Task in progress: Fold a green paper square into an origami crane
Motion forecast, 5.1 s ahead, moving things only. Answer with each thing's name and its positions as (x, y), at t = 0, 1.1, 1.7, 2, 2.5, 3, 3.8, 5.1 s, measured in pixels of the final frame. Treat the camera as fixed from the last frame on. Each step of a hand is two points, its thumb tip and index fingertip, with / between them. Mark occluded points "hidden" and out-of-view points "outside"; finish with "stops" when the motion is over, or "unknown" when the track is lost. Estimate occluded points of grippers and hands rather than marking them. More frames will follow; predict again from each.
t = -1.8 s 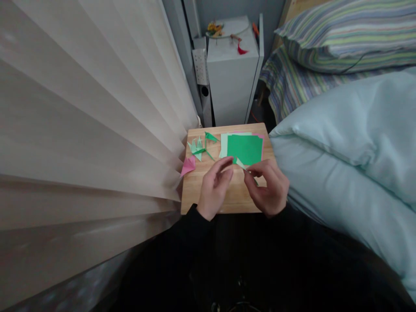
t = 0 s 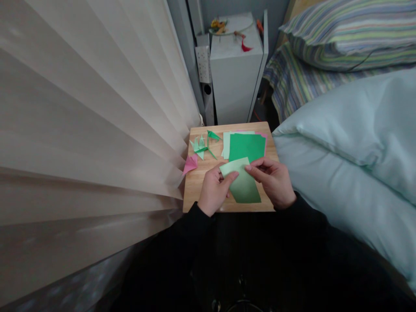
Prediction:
light green paper square: (242, 180) (237, 174) (225, 165) (231, 163) (238, 156) (236, 158) (227, 168) (235, 181)
left hand: (242, 171)/(235, 174) (243, 175)/(236, 164) (234, 167)/(228, 164) (229, 162)/(224, 153) (243, 176)/(241, 163) (241, 171)/(239, 164) (225, 171)/(225, 162) (228, 174)/(227, 160)
right hand: (244, 166)/(250, 169) (244, 165)/(250, 171) (240, 176)/(235, 172) (239, 172)/(242, 179) (240, 170)/(250, 183) (239, 171)/(250, 182) (241, 179)/(236, 181) (239, 176)/(247, 185)

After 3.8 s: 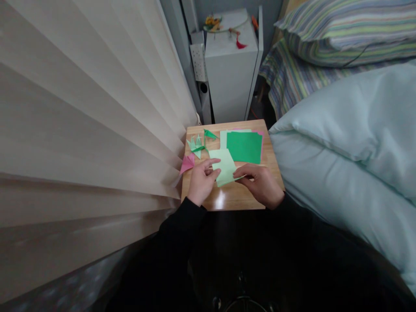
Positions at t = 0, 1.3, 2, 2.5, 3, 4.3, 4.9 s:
light green paper square: (223, 166) (232, 179) (236, 186) (241, 188) (240, 184) (235, 177) (234, 177)
left hand: (222, 169)/(221, 161) (225, 173)/(223, 159) (229, 202)/(236, 181) (242, 195)/(241, 176) (240, 190)/(241, 173) (243, 192)/(238, 167) (240, 190)/(236, 166)
right hand: (237, 177)/(233, 180) (235, 175)/(243, 183) (246, 176)/(251, 179) (248, 176)/(251, 177) (247, 173)/(249, 175) (241, 187)/(249, 189) (249, 192)/(251, 192)

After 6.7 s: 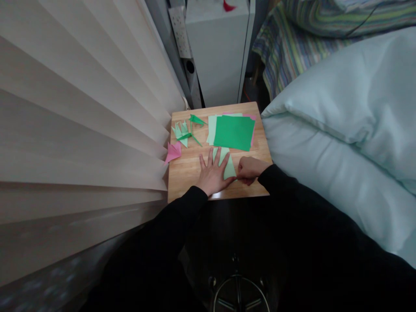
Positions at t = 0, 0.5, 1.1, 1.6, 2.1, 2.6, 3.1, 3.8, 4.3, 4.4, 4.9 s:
right hand: (239, 180)/(241, 180) (235, 178)/(241, 181) (240, 177)/(239, 181) (238, 174)/(241, 175) (236, 171)/(242, 172) (235, 173)/(240, 171) (224, 176)/(228, 172) (224, 185)/(230, 175) (224, 181)/(231, 175) (224, 180)/(231, 175) (222, 183)/(229, 177)

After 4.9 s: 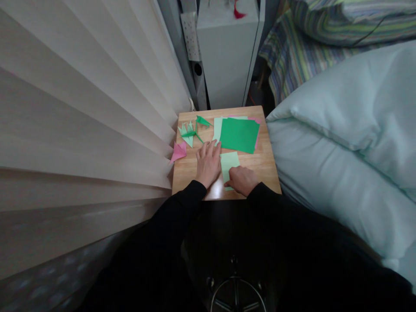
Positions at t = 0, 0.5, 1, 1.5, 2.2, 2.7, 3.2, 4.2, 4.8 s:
left hand: (219, 157)/(221, 144) (225, 169)/(224, 161) (224, 168)/(223, 156) (225, 168)/(223, 153) (235, 177)/(231, 172) (212, 168)/(215, 163) (221, 186)/(226, 161) (222, 181)/(227, 166) (226, 176)/(222, 182)
right hand: (225, 184)/(232, 178) (226, 184)/(233, 178) (225, 178)/(233, 176) (231, 176)/(239, 185) (237, 157)/(236, 157) (226, 173)/(224, 165) (222, 189)/(220, 170) (231, 177)/(227, 167) (229, 174)/(234, 177)

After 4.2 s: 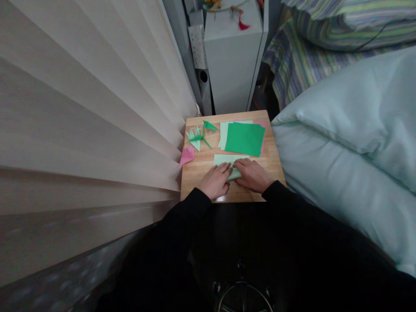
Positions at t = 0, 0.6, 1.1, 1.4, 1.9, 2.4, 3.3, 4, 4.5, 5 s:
light green paper square: (232, 167) (233, 169) (234, 169) (232, 173) (234, 180) (235, 182) (237, 179) (238, 179) (239, 179) (241, 188)
left hand: (228, 183)/(233, 169) (233, 178)/(229, 185) (233, 177)/(232, 170) (234, 176)/(231, 166) (229, 189)/(240, 171) (239, 191)/(243, 170) (240, 184)/(245, 167) (243, 182)/(246, 165) (245, 182)/(244, 165) (245, 192)/(246, 172)
right hand: (237, 179)/(234, 169) (236, 177)/(241, 179) (241, 167)/(243, 167) (239, 175)/(240, 178) (246, 172)/(249, 178) (247, 175)/(248, 180) (247, 178)/(249, 182) (248, 180)/(249, 184) (244, 176)/(251, 183) (253, 173)/(254, 178)

